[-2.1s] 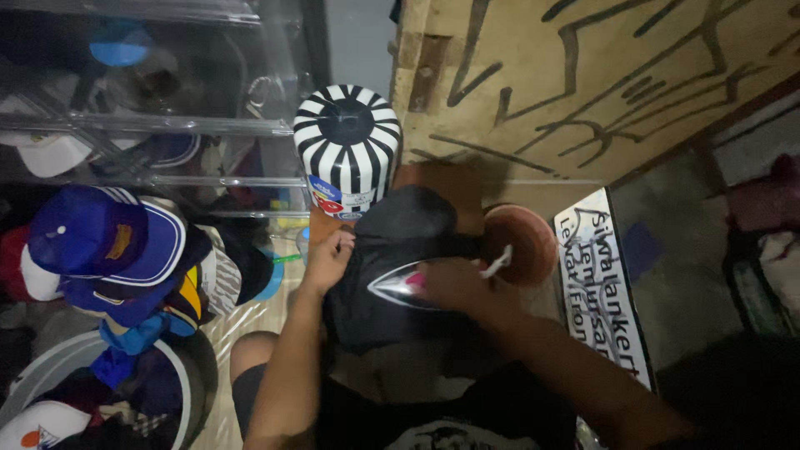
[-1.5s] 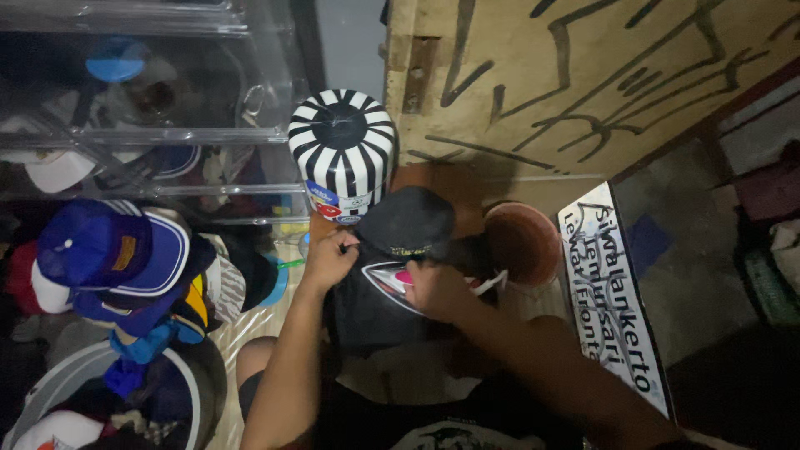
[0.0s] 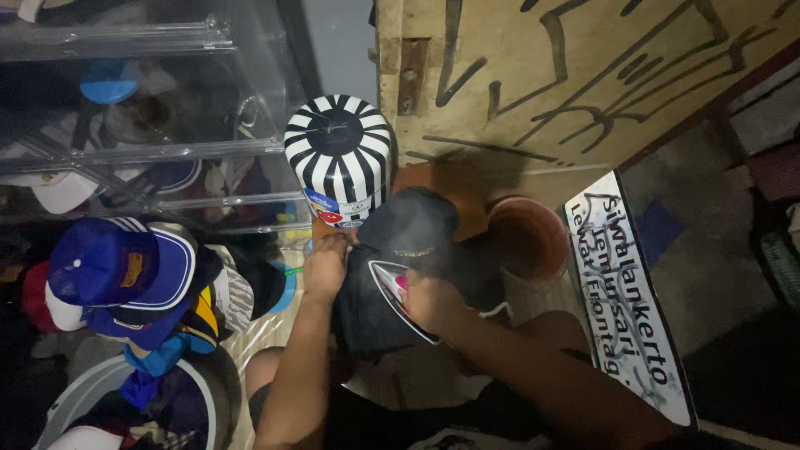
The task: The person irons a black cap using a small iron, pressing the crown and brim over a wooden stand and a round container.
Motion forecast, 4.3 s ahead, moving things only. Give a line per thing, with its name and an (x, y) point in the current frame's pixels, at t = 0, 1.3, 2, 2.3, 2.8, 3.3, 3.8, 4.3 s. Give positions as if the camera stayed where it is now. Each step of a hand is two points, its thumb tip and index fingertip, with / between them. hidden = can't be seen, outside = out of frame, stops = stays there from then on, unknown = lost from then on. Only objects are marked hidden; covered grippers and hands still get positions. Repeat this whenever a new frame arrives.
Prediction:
white and pink iron: (402, 294) (414, 287) (429, 288) (432, 287) (463, 275) (450, 272) (447, 275) (410, 299)
black cap with yellow lettering: (409, 230) (410, 227) (423, 224) (403, 219) (404, 217) (399, 215) (408, 230) (406, 233)
black pressing cloth: (372, 319) (390, 316) (463, 294) (463, 294) (463, 294) (463, 294) (409, 326) (396, 336)
left hand: (353, 246)/(350, 242) (348, 251)/(340, 255) (405, 241)/(401, 237) (459, 227)/(456, 228) (470, 220)/(467, 218) (470, 216)/(473, 203) (353, 260)/(356, 252) (348, 245)/(346, 248)
right hand: (402, 291)/(413, 288) (412, 293)/(423, 282) (421, 294)/(438, 284) (421, 294)/(437, 289) (423, 300)/(435, 294) (442, 276)/(455, 265) (449, 276)/(466, 264) (408, 298)/(420, 285)

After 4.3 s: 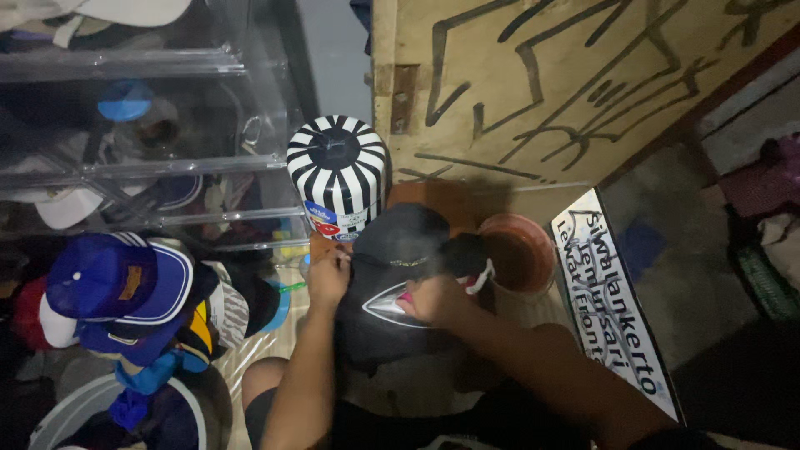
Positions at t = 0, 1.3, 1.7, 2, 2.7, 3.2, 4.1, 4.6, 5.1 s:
white and pink iron: (406, 301) (401, 287) (387, 279) (414, 285) (512, 198) (460, 186) (485, 197) stops
black cap with yellow lettering: (402, 240) (404, 240) (405, 234) (405, 232) (408, 235) (396, 251) (413, 219) (429, 271) (430, 273)
black pressing cloth: (394, 335) (383, 319) (382, 309) (394, 309) (457, 333) stops
left hand: (346, 252)/(345, 256) (339, 258)/(338, 263) (339, 256)/(338, 262) (338, 258)/(338, 263) (383, 259)/(374, 244) (368, 277)/(363, 274) (372, 197)/(366, 196) (373, 290)/(379, 267) (373, 297)/(381, 294)
right hand: (405, 300)/(416, 289) (385, 295)/(404, 291) (377, 288)/(392, 288) (391, 298)/(410, 290) (505, 194)/(520, 200) (456, 192)/(463, 197) (464, 269)/(467, 239) (483, 266)/(486, 259) (505, 296)/(485, 277)

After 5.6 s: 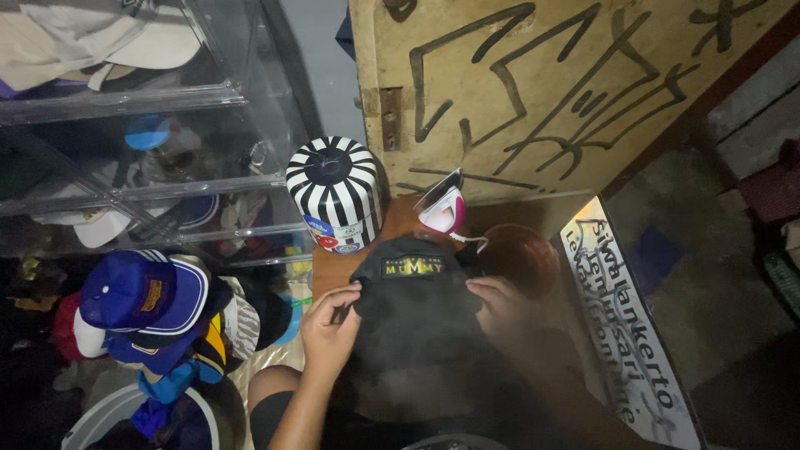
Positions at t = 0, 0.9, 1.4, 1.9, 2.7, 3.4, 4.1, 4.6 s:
black cap with yellow lettering: (412, 281) (402, 288) (377, 312) (370, 316) (471, 312) (488, 267) (368, 208) (374, 237)
black and white striped round container: (334, 193) (334, 193) (334, 193) (334, 193) (334, 193) (345, 218) (371, 282) hidden
left hand: (354, 307)/(359, 296) (362, 285)/(354, 284) (390, 326)/(374, 297) (397, 308)/(382, 287) (370, 293)/(369, 291) (372, 250)/(319, 204) (331, 264)/(341, 245) (339, 313)/(352, 286)
right hand: (478, 304)/(469, 286) (450, 311)/(470, 320) (487, 296)/(458, 281) (436, 350)/(438, 315) (506, 294)/(507, 272) (541, 251)/(542, 238) (392, 261)/(381, 252) (423, 308)/(405, 294)

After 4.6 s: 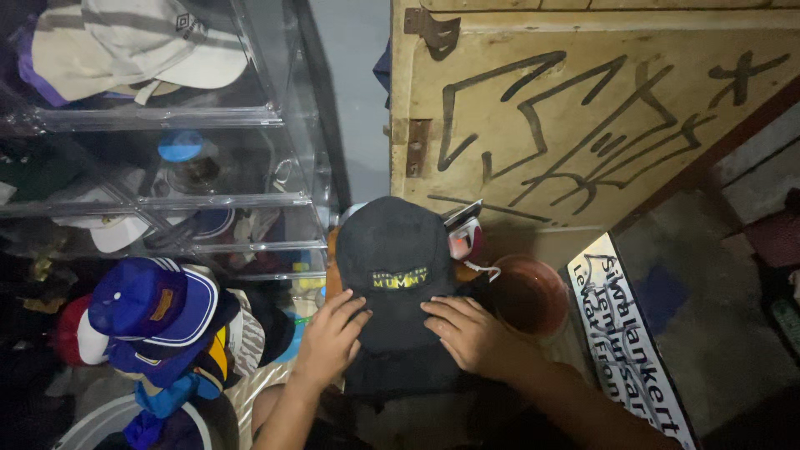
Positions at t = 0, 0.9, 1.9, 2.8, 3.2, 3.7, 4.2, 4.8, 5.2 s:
left hand: (353, 337)/(368, 311) (354, 298)/(350, 306) (362, 300)/(352, 227) (348, 231)/(363, 212) (347, 229)/(367, 216) (378, 302)/(343, 227) (375, 307)/(344, 229) (337, 231)/(338, 208) (339, 238)/(353, 217)
right hand: (441, 338)/(424, 323) (440, 281)/(442, 289) (430, 290)/(434, 223) (428, 228)/(415, 209) (430, 231)/(412, 218) (426, 297)/(440, 226) (423, 300)/(435, 233) (440, 230)/(438, 211) (443, 237)/(433, 215)

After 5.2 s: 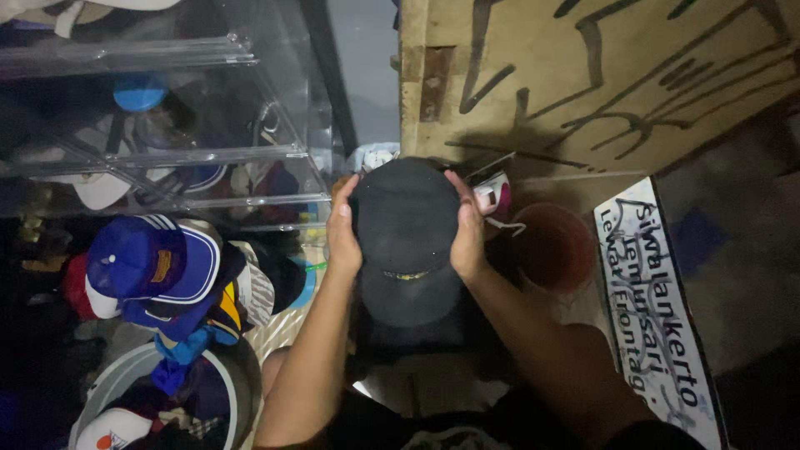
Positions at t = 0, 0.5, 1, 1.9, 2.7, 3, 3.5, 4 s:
black pressing cloth: (419, 340) (454, 343) (464, 392) (405, 257) (435, 266) (433, 272) (430, 286) (432, 285)
left hand: (342, 208)/(357, 180) (392, 324)/(379, 300) (362, 383)/(356, 375) (342, 214)/(341, 211) (357, 290)/(357, 288) (355, 300)/(354, 292) (381, 377)/(379, 370) (406, 385)/(404, 384)
right hand: (465, 205)/(453, 176) (484, 296)/(486, 282) (556, 313)/(550, 299) (463, 203)/(461, 200) (528, 263)/(534, 257) (524, 291)/(525, 284) (538, 296)/(528, 291) (524, 316)/(535, 287)

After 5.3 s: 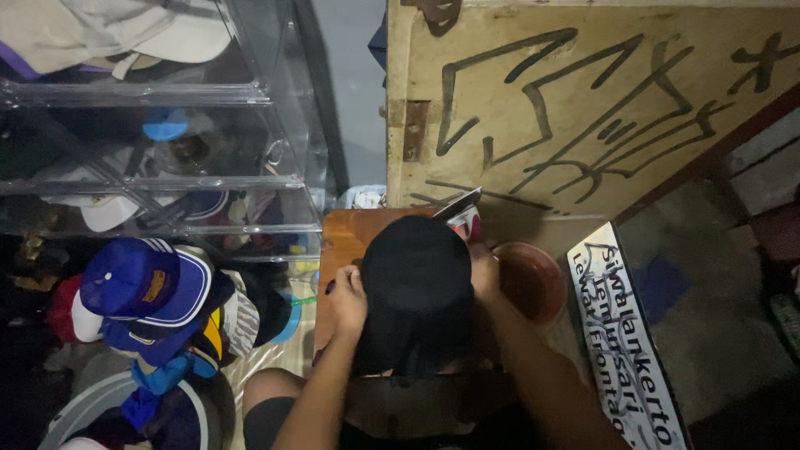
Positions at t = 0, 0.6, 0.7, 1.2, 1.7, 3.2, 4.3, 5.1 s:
white and pink iron: (464, 217) (466, 220) (465, 216) (548, 213) (461, 277) (447, 255) (442, 254) (438, 261)
black pressing cloth: (416, 288) (427, 295) (428, 296) (421, 302) (414, 317) (390, 287) (411, 305) (405, 304)
left hand: (353, 271)/(354, 269) (437, 277)/(415, 230) (437, 280)/(414, 231) (430, 282)/(413, 230) (419, 282)/(401, 230) (263, 333)/(269, 320) (390, 261)/(348, 227) (386, 261)/(347, 227)
right hand: (467, 244)/(468, 256) (466, 239)/(475, 227) (468, 234)/(476, 227) (559, 227)/(577, 228) (461, 241)/(467, 245) (469, 243)/(466, 236) (449, 230)/(453, 231) (446, 231)/(462, 244)

